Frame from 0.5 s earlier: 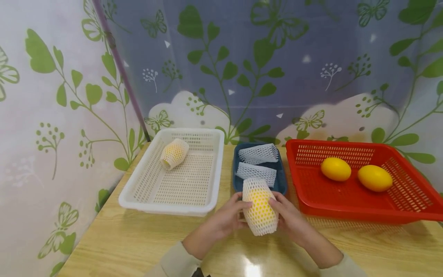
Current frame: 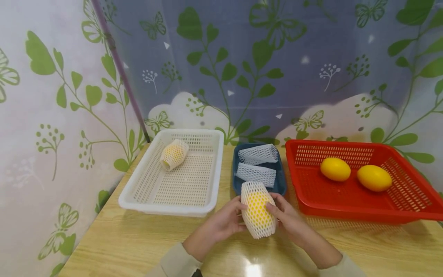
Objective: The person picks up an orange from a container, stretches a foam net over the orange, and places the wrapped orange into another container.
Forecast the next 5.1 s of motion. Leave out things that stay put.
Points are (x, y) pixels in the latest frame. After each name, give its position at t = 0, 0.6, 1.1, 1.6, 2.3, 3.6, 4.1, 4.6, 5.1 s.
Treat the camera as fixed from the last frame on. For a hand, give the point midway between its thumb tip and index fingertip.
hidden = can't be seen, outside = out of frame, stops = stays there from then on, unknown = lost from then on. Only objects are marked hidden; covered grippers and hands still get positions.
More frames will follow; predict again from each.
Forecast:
orange wrapped in white foam net: (258, 209) (259, 206) (255, 197) (231, 179) (177, 141) (192, 146) (198, 156) stops
left hand: (248, 196) (250, 194) (244, 186) (224, 169) (176, 133) (193, 140) (197, 150) stops
right hand: (262, 194) (264, 193) (268, 184) (261, 175) (222, 183) (204, 192) stops

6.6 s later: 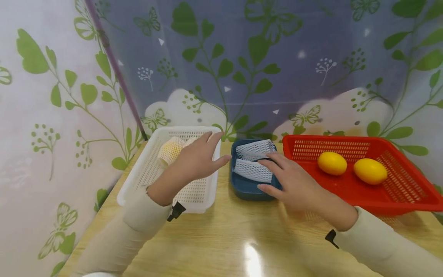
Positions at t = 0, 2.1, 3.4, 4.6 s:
orange: (332, 163) (332, 163) (331, 162) (309, 150)
left hand: (227, 144) (302, 192) (300, 190) (299, 190)
right hand: (258, 172) (318, 156) (319, 155) (298, 146)

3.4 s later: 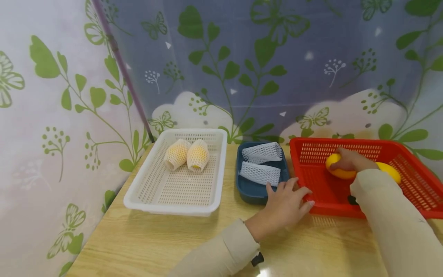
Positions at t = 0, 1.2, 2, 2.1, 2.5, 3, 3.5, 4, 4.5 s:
orange: (341, 165) (317, 154) (295, 158) (288, 160) (270, 160) (262, 154) (266, 160) (266, 164) (266, 169)
left hand: (308, 195) (307, 194) (264, 167) (260, 164) (255, 150) (256, 148) (264, 158) (265, 164) (259, 161)
right hand: (328, 158) (306, 149) (287, 155) (281, 158) (266, 162) (265, 154) (266, 146) (265, 154) (263, 164)

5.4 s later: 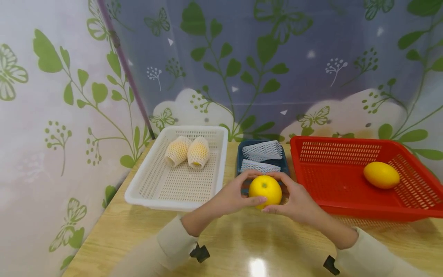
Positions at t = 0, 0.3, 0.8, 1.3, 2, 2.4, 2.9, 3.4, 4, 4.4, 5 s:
orange: (265, 192) (264, 207) (263, 217) (261, 221) (261, 224) stops
left hand: (262, 184) (261, 198) (260, 209) (259, 213) (260, 215) stops
right hand: (262, 188) (261, 202) (260, 213) (259, 217) (266, 205) (265, 173) (260, 164) (261, 168) (260, 174) (261, 173) (259, 169)

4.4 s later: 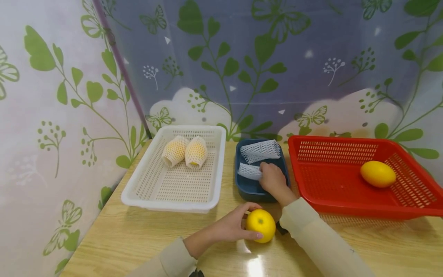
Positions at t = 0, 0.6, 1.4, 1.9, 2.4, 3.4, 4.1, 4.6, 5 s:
white foam net: (256, 173) (253, 167) (255, 174) (259, 180) (257, 184) (271, 210) (253, 221) (267, 212) (269, 208)
left hand: (260, 217) (259, 216) (256, 204) (246, 180) (241, 178) (246, 185) (249, 197) (248, 188) (251, 197)
right hand: (259, 173) (257, 169) (266, 177) (269, 185) (263, 189) (262, 171) (260, 196) (260, 199) unknown

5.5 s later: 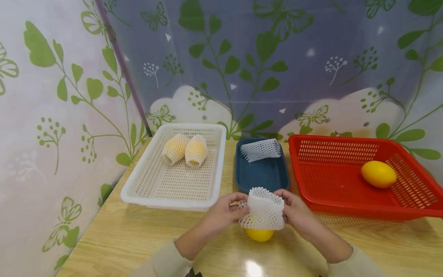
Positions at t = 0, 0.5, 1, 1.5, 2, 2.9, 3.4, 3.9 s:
orange: (260, 226) (260, 226) (260, 226) (260, 226) (259, 225) (260, 220) (262, 208) (262, 205)
white foam net: (263, 209) (263, 211) (262, 216) (264, 214) (267, 206) (265, 205) (268, 192) (266, 190)
left hand: (249, 202) (248, 208) (247, 213) (248, 212) (251, 209) (251, 210) (253, 198) (250, 189)
right hand: (267, 197) (269, 197) (269, 207) (270, 208) (269, 206) (265, 200) (266, 186) (264, 188)

